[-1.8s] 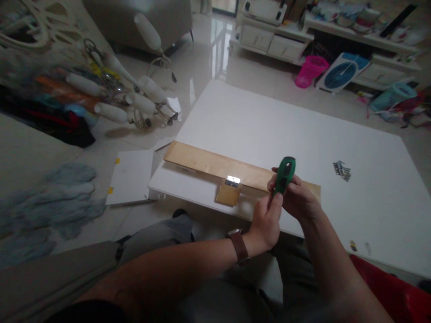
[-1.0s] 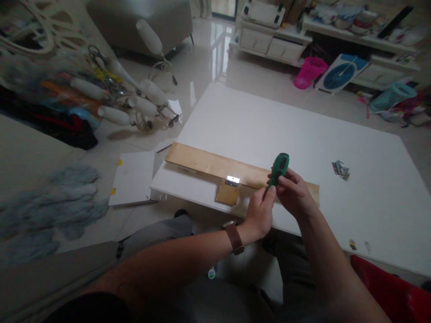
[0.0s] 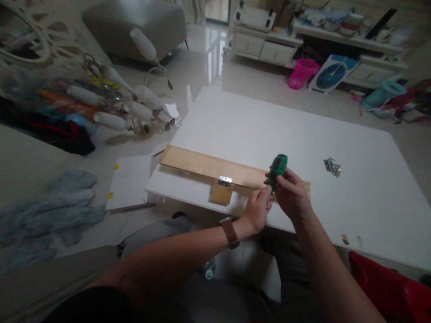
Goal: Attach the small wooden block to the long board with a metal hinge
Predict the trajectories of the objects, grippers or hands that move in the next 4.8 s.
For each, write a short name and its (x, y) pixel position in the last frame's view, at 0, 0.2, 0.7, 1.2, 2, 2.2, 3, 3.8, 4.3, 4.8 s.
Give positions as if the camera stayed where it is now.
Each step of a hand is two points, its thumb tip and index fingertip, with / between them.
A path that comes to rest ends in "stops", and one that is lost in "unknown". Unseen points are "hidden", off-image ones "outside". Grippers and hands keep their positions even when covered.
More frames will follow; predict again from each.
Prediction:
green-handled screwdriver: (273, 180) (270, 180) (267, 180) stops
left hand: (275, 179)/(266, 200) (271, 178)/(263, 199) (270, 176)/(261, 199) (270, 176)/(261, 199) (261, 179)/(257, 198) stops
right hand: (275, 176)/(273, 170) (272, 173)/(269, 170) (271, 174)/(266, 170) (270, 175)/(267, 171) (268, 173)/(264, 172) stops

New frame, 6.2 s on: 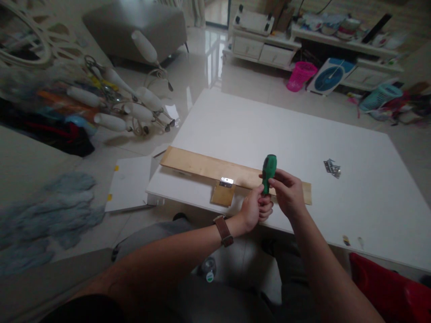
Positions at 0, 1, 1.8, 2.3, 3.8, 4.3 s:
green-handled screwdriver: (267, 181) (267, 182) (268, 182) (268, 182) hidden outside
left hand: (264, 181)/(259, 201) (264, 183)/(259, 200) (264, 184)/(260, 201) (265, 182)/(259, 200) (201, 277)/(205, 268) (169, 222)/(172, 220)

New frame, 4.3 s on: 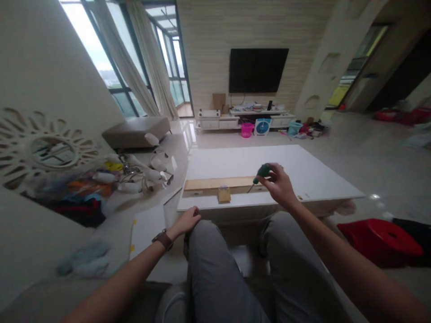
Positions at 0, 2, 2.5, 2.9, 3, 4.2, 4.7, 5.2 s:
green-handled screwdriver: (259, 177) (229, 169) stops
left hand: (198, 216)/(199, 215) (222, 190)/(223, 191) (222, 189)/(223, 191) (222, 190)/(217, 191) (222, 190)/(218, 190) stops
right hand: (254, 176)/(261, 169) (225, 168)/(229, 164) (224, 168)/(227, 165) (224, 169)/(226, 165) (224, 170)/(226, 165) (222, 170)/(225, 163) (222, 171)/(228, 167) (225, 171)/(225, 167)

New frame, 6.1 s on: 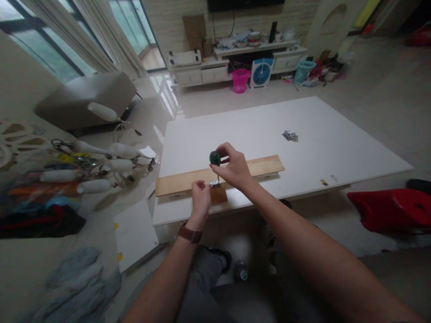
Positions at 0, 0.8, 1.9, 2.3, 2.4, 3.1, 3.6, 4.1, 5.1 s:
left hand: (213, 184)/(206, 180) (224, 178)/(218, 171) (221, 176)/(220, 176) stops

